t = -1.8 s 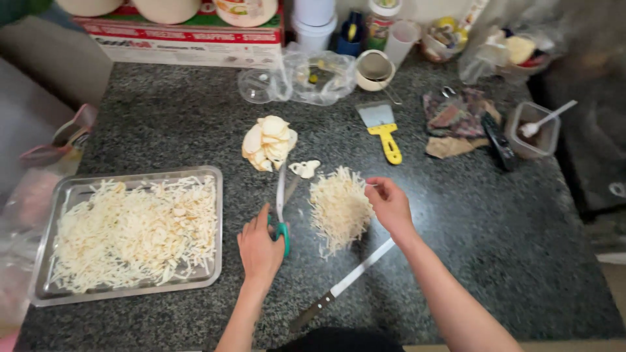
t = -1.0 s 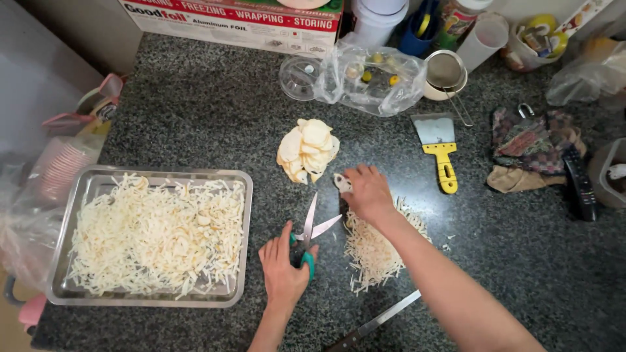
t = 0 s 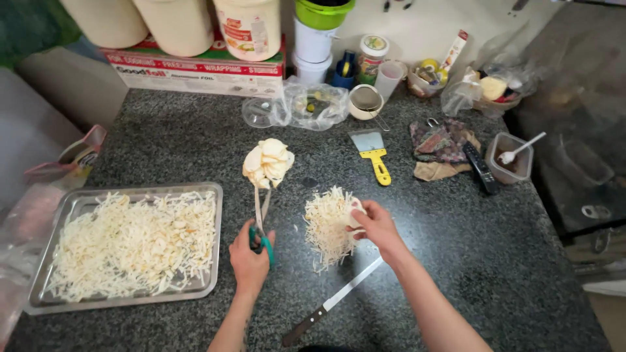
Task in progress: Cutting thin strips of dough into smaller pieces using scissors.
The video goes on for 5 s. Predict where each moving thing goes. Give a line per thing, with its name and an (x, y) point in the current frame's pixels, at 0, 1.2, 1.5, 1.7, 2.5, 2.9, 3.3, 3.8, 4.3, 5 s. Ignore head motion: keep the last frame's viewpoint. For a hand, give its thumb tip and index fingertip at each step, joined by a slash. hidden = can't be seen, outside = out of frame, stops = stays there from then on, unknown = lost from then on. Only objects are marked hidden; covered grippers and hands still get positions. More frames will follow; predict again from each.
teal-handled scissors: (260, 228) (299, 230) (285, 228) (271, 232) (328, 230) (330, 226) (327, 224) stops
flat dough slice with holes: (355, 212) (294, 184) (271, 173) stops
left hand: (273, 237)/(253, 222) (309, 238)/(291, 219) (297, 238)/(278, 222) (282, 244)/(265, 229) (329, 253)/(326, 234) (329, 247)/(329, 232) (327, 250)/(328, 242) (324, 247)/(322, 227) (324, 249)/(329, 246) (331, 245)/(327, 226)
right hand: (355, 213)/(353, 209) (329, 181)/(331, 176) (342, 185)/(339, 177) (353, 195)/(355, 189) (351, 199)/(348, 200) (351, 198)/(347, 198) (346, 193)/(342, 198) (346, 193)/(342, 194) (344, 193)/(341, 197) (343, 190)/(342, 190)

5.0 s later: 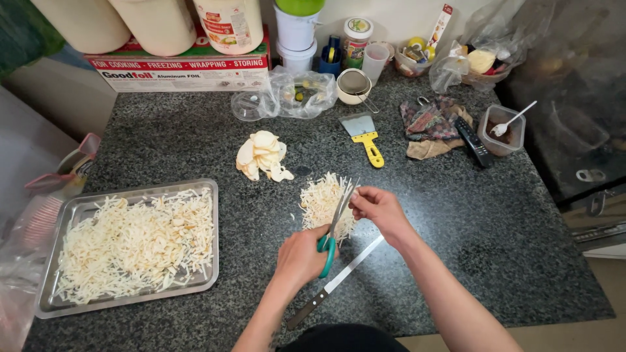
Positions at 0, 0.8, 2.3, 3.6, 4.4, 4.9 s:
left hand: (337, 250)/(335, 231) (336, 247)/(332, 229) (339, 252)/(334, 252) (339, 249)/(337, 246) (341, 250)/(334, 253) (343, 249)/(337, 233)

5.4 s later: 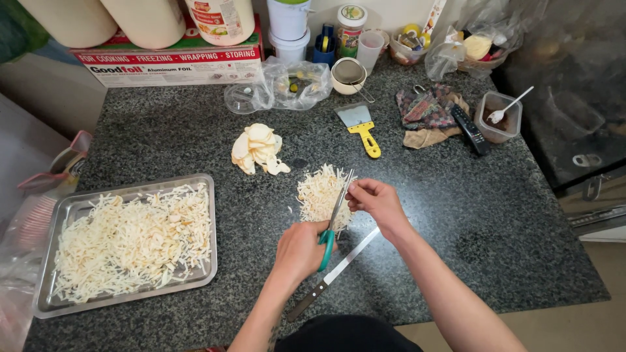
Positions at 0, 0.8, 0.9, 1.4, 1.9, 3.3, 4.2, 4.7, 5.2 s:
left hand: (335, 243)/(333, 245) (337, 242)/(334, 237) (337, 242)/(333, 242) (336, 239)/(331, 224) (336, 242)/(333, 240) (334, 243)/(330, 244) (336, 241)/(334, 230) (336, 242)/(329, 246) (336, 241)/(335, 227)

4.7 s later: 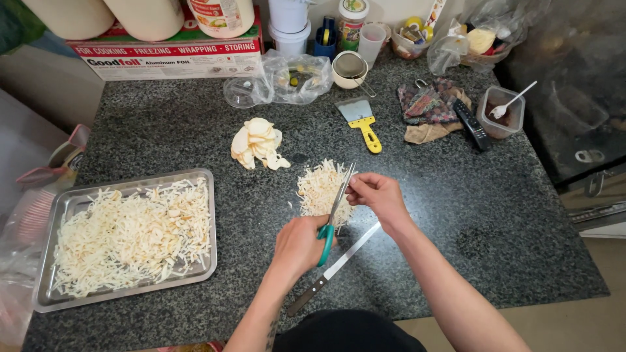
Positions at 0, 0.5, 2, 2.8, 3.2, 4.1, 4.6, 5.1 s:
left hand: (336, 237)/(329, 240) (336, 236)/(335, 222) (337, 238)/(333, 236) (337, 236)/(335, 225) (334, 238)/(330, 241) (337, 239)/(332, 241) stops

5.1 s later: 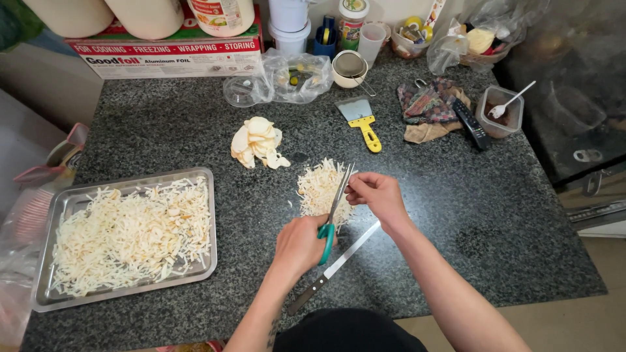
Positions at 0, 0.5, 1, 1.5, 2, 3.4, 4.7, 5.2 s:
teal-handled scissors: (332, 214) (329, 211) (332, 214) (329, 212) (332, 214) (332, 215) (282, 193) (296, 193)
flat dough slice with holes: (279, 161) (279, 161) (279, 161) (279, 161) (279, 161) (279, 161) (279, 161) (321, 150)
left hand: (336, 237)/(332, 235) (336, 234)/(330, 236) (337, 236)/(333, 236) (338, 234)/(334, 233) (337, 235)/(332, 236) (338, 238)/(330, 242) (289, 206)/(265, 182) (303, 206)/(279, 179)
right hand: (351, 180)/(349, 181) (352, 179)/(350, 181) (351, 179)/(349, 180) (351, 179)/(349, 180) (351, 179)/(348, 180) (350, 182)/(347, 182) (335, 161)/(337, 146) (320, 156)/(331, 152)

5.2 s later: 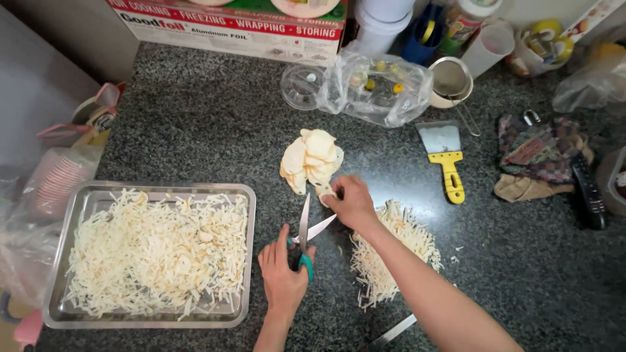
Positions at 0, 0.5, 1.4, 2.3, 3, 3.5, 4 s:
teal-handled scissors: (303, 240) (280, 230) (330, 229) (334, 226) (334, 228) (329, 225) (333, 230)
flat dough slice with holes: (327, 195) (371, 195) (368, 201) (362, 208) stops
left hand: (311, 251)/(286, 227) (292, 241)/(269, 220) (331, 249)/(328, 230) (334, 248)/(336, 233) (333, 252)/(333, 230) (330, 248)/(331, 231) (332, 255)/(334, 248)
right hand: (327, 199)/(336, 195) (366, 201)/(367, 187) (365, 196)/(358, 197) (356, 201)/(352, 204) stops

